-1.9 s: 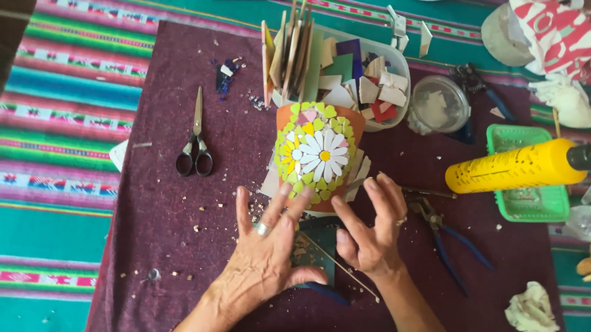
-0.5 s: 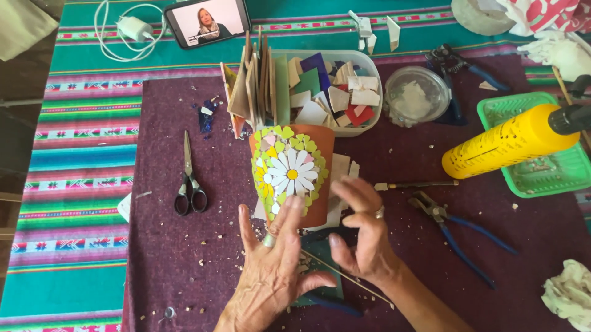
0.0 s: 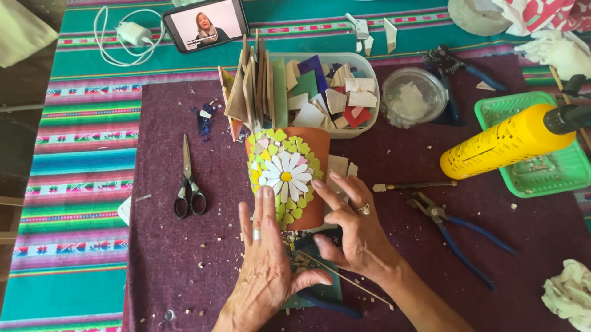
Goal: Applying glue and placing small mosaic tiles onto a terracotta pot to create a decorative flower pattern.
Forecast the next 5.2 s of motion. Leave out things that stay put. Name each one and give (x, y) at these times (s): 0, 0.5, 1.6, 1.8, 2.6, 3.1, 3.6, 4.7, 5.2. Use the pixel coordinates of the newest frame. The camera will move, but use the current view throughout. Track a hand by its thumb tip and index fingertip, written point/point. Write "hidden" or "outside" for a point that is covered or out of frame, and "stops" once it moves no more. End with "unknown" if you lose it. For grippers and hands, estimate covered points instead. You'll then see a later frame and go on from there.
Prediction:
terracotta pot with daisy mosaic: (288, 177) (286, 180) (297, 186) (295, 185) (295, 175) (291, 176) (291, 176) (292, 177) (297, 195)
left hand: (331, 284)/(269, 212) (319, 249)/(292, 203) (271, 227)/(268, 215) (267, 226)/(262, 219) (277, 251)/(289, 219) (288, 248)/(297, 216) (287, 245)/(298, 219) (283, 245)/(294, 229) (509, 195)/(520, 138)
right hand: (314, 235)/(327, 220) (308, 242)/(310, 145) (266, 217)/(327, 188) (269, 217)/(329, 187) (305, 233)/(306, 243) (308, 230)/(312, 240) (308, 229)/(312, 241) (316, 232)/(308, 244) (517, 189)/(572, 167)

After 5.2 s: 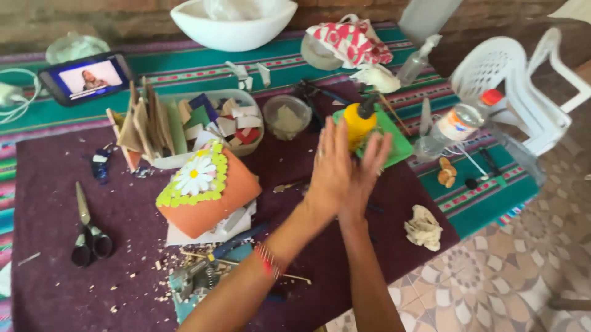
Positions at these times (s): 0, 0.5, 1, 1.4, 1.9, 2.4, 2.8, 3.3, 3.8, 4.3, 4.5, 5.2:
yellow glue bottle: (358, 125) (356, 135) (325, 159) (325, 103) (252, 85) (241, 83) (236, 81) (234, 78) (235, 78) (234, 80) (234, 82) (243, 86)
left hand: (350, 160)/(341, 121) (373, 147)/(352, 114) (267, 209)/(232, 187) (184, 203)/(198, 226) (179, 200)/(132, 113) (167, 201)/(107, 118) (161, 197)/(108, 118) (175, 195)/(113, 118) (179, 196)/(116, 117) (178, 195)/(114, 117) (175, 198)/(112, 119) (168, 202)/(106, 121)
right hand: (354, 155)/(371, 132) (369, 158)/(376, 135) (286, 194)/(284, 196) (242, 145)/(280, 122) (149, 169)/(181, 106) (141, 178)/(169, 111) (139, 171)/(159, 108) (135, 171)/(156, 112) (137, 168)/(161, 108) (131, 171)/(153, 111) (129, 172)/(153, 110) (136, 177)/(163, 115)

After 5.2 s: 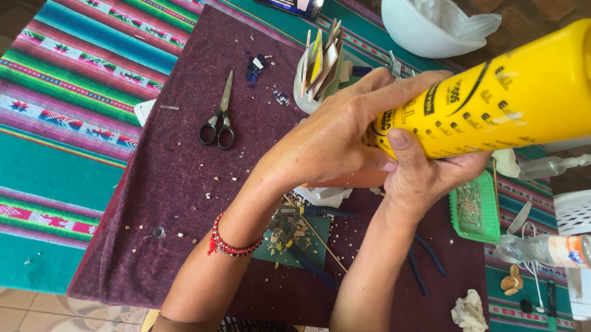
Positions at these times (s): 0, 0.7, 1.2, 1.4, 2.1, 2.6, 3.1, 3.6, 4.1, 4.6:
yellow glue bottle: (480, 103) (491, 118) (497, 123) (494, 115) (486, 113) (482, 113) (480, 113) (500, 123) (491, 119) (489, 120)
left hand: (395, 167)/(444, 73) (394, 166)/(458, 76) (393, 165)/(468, 88) (403, 172)/(458, 85) (385, 171)/(443, 85) (387, 172)/(440, 87) (387, 172)/(438, 89) (402, 179)/(463, 95) (404, 177)/(454, 95) (399, 177)/(456, 97)
right hand: (405, 132)/(474, 97) (413, 140)/(502, 97) (426, 138)/(516, 112) (416, 133)/(500, 106) (408, 133)/(497, 106) (403, 132)/(489, 107) (402, 131)/(485, 105) (415, 143)/(512, 124) (410, 135)/(492, 110) (409, 135)/(489, 111)

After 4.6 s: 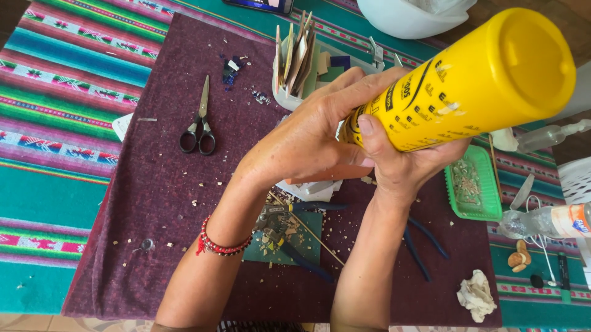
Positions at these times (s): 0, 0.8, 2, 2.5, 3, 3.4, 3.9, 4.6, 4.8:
yellow glue bottle: (450, 94) (461, 103) (467, 115) (472, 127) (468, 170) (423, 169) (494, 159) (455, 165) (457, 160)
left hand: (371, 163)/(412, 75) (374, 164)/(420, 74) (379, 166)/(424, 78) (369, 171)/(434, 83) (396, 146)/(449, 84) (430, 144)/(461, 135) (434, 188)/(497, 128) (433, 181)/(459, 135) (432, 175)/(459, 133)
right hand: (375, 119)/(451, 86) (383, 127)/(473, 96) (380, 133)/(488, 101) (390, 148)/(470, 92) (421, 149)/(441, 91) (448, 163)/(418, 121) (452, 169)/(512, 124) (432, 170)/(495, 153) (430, 168)/(483, 156)

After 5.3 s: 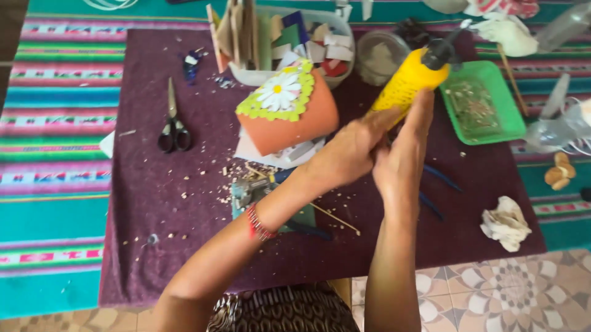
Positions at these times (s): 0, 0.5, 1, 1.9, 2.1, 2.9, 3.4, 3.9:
tile nippers with blue and yellow handles: (263, 191) (263, 191) (276, 192) (285, 187) (286, 180) (291, 173) stops
left hand: (387, 142)/(409, 108) (256, 203)/(272, 195) (261, 214)/(269, 212) (256, 202)/(246, 180) (251, 196)/(240, 188) (262, 216)/(269, 217) (271, 201)/(275, 198) (264, 208)/(269, 200)
right hand: (381, 135)/(431, 85) (281, 207)/(263, 179) (271, 230)/(269, 192) (290, 197)/(279, 170) (296, 189)/(288, 164) (298, 181)/(289, 154) (300, 179)/(292, 156) (309, 181)/(297, 159)

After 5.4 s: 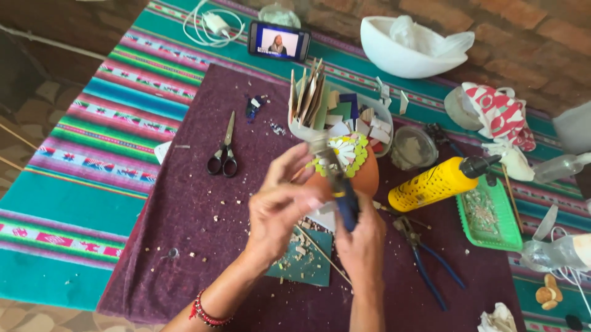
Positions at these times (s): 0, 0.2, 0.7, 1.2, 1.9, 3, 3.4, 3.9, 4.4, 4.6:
tile nippers with blue and yellow handles: (339, 184) (357, 204) (342, 222) (344, 221) (336, 218) (339, 219) (343, 217) (336, 218) stops
left hand: (318, 202)/(318, 195) (311, 193)/(303, 165) (294, 186)/(291, 180) (296, 187)/(291, 180) (291, 193)/(291, 189) (292, 192)/(292, 187) (291, 191)/(289, 183) (293, 192)/(294, 188) stops
right hand: (334, 208)/(343, 200) (351, 217)/(360, 209) (351, 235)/(357, 221) (356, 239)/(365, 216) (342, 236)/(355, 212) (343, 235)/(354, 227) (347, 233)/(360, 220) (344, 238)/(358, 217) stops

